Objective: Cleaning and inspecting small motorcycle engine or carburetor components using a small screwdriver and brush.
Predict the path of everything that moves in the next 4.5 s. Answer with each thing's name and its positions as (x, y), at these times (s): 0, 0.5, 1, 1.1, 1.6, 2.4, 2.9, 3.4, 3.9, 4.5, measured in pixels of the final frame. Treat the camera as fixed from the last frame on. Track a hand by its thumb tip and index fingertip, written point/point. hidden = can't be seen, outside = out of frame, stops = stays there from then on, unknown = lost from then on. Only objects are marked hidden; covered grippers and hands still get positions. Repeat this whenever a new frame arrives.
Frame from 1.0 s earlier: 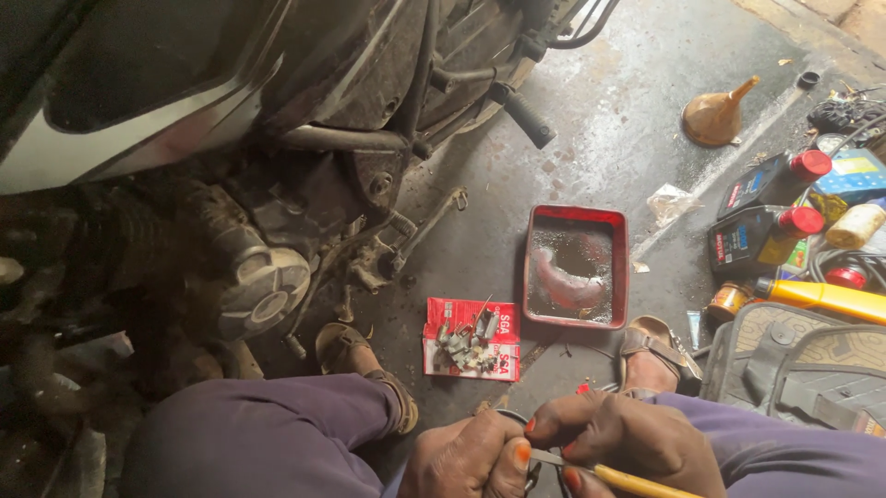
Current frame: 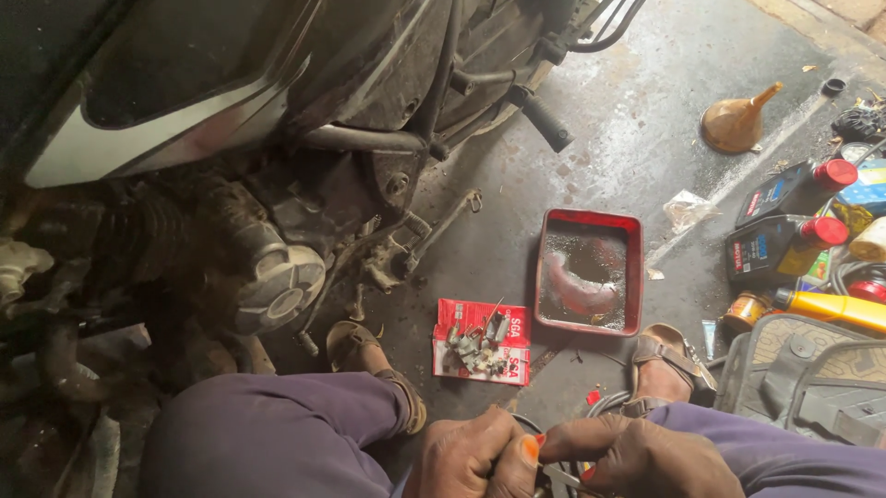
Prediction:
small yellow-handled screwdriver: (568, 480) (570, 478) (569, 484) (569, 480) (566, 476) (577, 478) (593, 489) (588, 486) stops
small carburetor part with black hose: (541, 480) (543, 480) (546, 484) (545, 483) (545, 481) (548, 480) (547, 483) (551, 482) (553, 484) (536, 459)
right hand: (597, 479)/(613, 469) (599, 485)/(615, 480) (592, 469)/(583, 451) (595, 480)/(573, 466) (603, 493)/(618, 488) (609, 473)/(604, 476) (610, 472)/(594, 473) (608, 488)/(617, 476) (600, 493)/(620, 477) (612, 472)/(580, 466)

